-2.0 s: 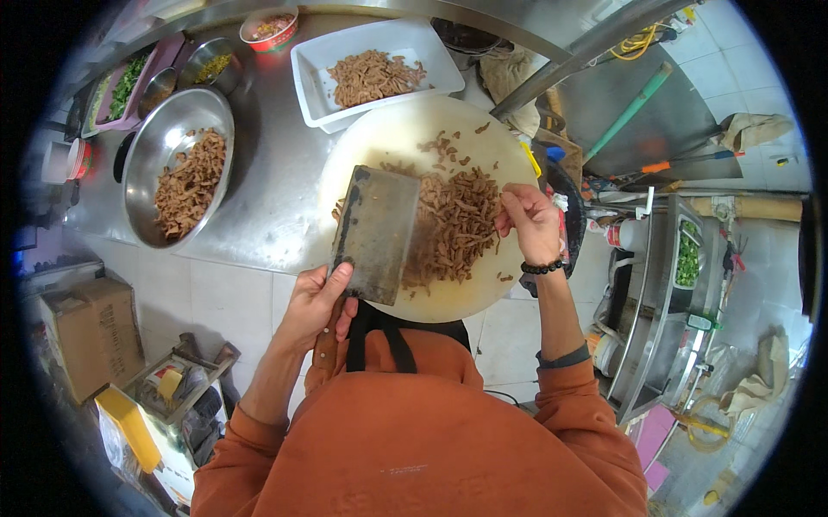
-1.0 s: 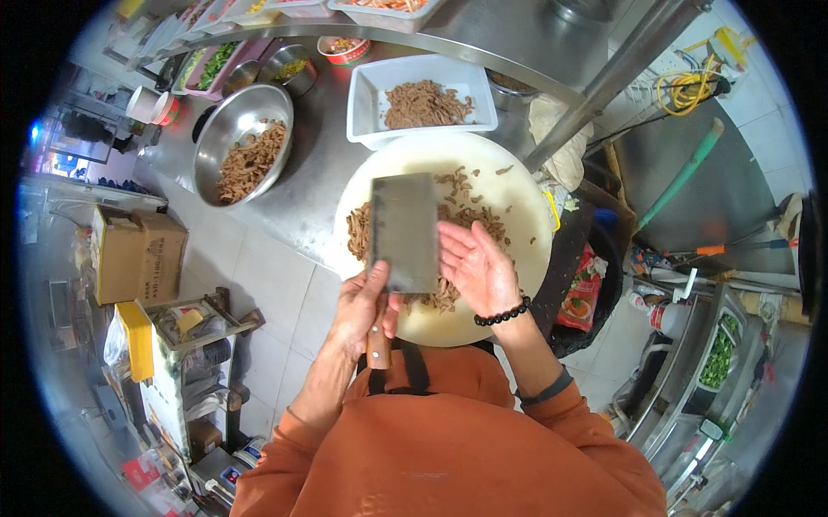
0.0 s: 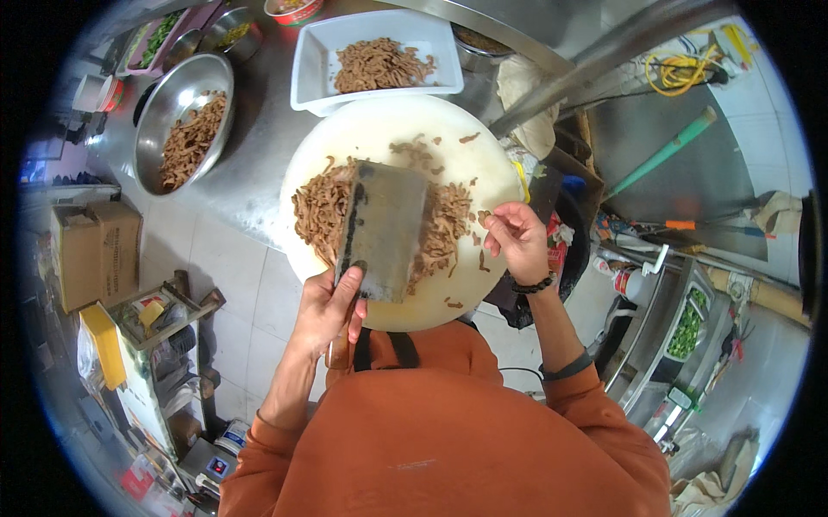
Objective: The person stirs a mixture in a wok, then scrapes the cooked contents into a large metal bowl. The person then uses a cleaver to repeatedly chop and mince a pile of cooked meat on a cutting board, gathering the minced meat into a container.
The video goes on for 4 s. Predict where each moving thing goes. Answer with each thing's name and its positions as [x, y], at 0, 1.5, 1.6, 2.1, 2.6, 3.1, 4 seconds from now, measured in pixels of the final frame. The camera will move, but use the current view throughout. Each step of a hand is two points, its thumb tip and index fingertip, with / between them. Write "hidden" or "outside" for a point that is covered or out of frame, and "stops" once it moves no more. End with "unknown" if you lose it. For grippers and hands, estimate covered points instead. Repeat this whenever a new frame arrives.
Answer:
cleaver with wooden handle: [382, 234] [410, 223] [395, 219] [372, 185] [294, 191] [329, 208] [333, 55]
pile of chopped cooked meat: [427, 226] [427, 226] [427, 226] [427, 226] [371, 223] [368, 219] [378, 64]
left hand: [359, 266]/[364, 287] [390, 258]/[389, 283] [376, 252]/[385, 279] [349, 211]/[367, 236] [285, 241]/[272, 258] [325, 251]/[325, 272] [340, 55]/[350, 74]
right hand: [488, 218]/[491, 215] [461, 226]/[461, 220] [457, 204]/[453, 198] [466, 178]/[421, 181] [406, 246]/[441, 205] [338, 230]/[362, 176] [353, 48]/[362, 36]

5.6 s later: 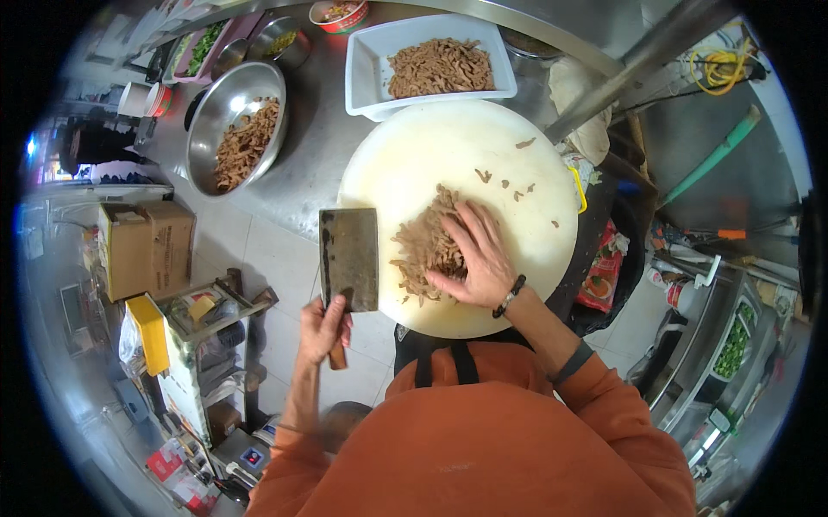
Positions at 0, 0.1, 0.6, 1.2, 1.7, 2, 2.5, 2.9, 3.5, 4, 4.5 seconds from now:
cleaver with wooden handle: [349, 261] [371, 270] [409, 218] [398, 67] [406, 129] [496, 217] [394, 285] [498, 242] [379, 55] [450, 197] [424, 229]
pile of chopped cooked meat: [433, 248] [436, 246] [445, 209] [436, 61] hidden hidden hidden hidden hidden hidden hidden
left hand: [341, 290]/[344, 311] [371, 304]/[374, 322] [421, 266]/[428, 286] [392, 76]/[399, 92] [380, 180]/[370, 189] [429, 251]/[434, 239] [387, 320]/[386, 332] [487, 297]/[486, 303] [393, 87]/[413, 110] [446, 220]/[449, 236] [370, 242]/[361, 222]
right hand: [433, 272]/[452, 214] [426, 284]/[442, 226] [413, 237]/[419, 195] [422, 60]/[427, 50] [510, 176]/[513, 147] [498, 293]/[507, 259] [507, 255]/[541, 216] [493, 261]/[515, 225] [445, 45]/[441, 41] [491, 54]/[486, 47] [406, 93]/[402, 77]

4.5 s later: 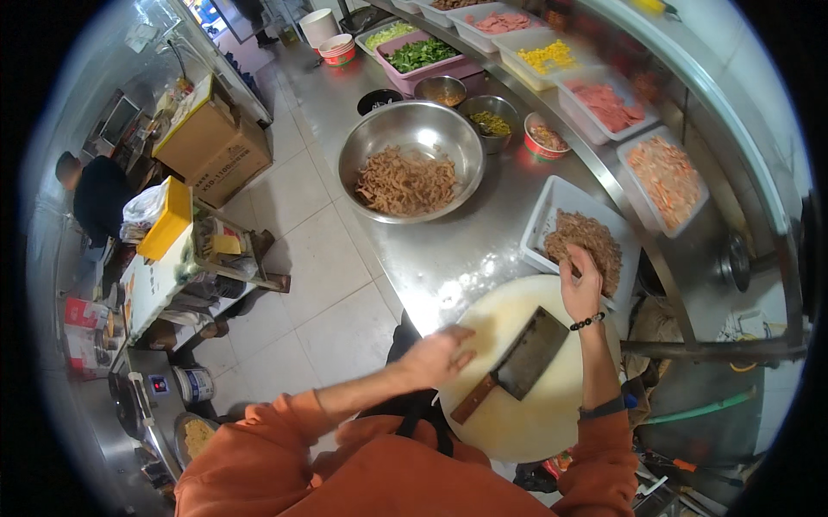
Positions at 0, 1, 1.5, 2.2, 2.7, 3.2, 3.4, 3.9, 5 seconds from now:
handful of cooked meat strips: [405, 182] [460, 254] [470, 252] [564, 344] [564, 366] stops
handful of cooked meat strips: hidden hidden hidden [454, 242] [454, 242] [454, 242] [454, 242] [437, 276] [553, 354]
left hand: [469, 351]/[467, 329] [439, 263]/[439, 221] [454, 280]/[469, 233] [545, 377]/[580, 322] [544, 353]/[580, 336] [500, 282]/[516, 260] [457, 212]/[464, 200] [409, 274]/[445, 240] [536, 347]/[574, 331]
right hand: [563, 262]/[567, 247] [455, 264]/[497, 260] [456, 241]/[483, 247] [559, 331]/[581, 329] [565, 389]/[583, 377] [578, 392]/[592, 378] [519, 284]/[520, 266] [448, 301]/[462, 269] [547, 365]/[577, 347]

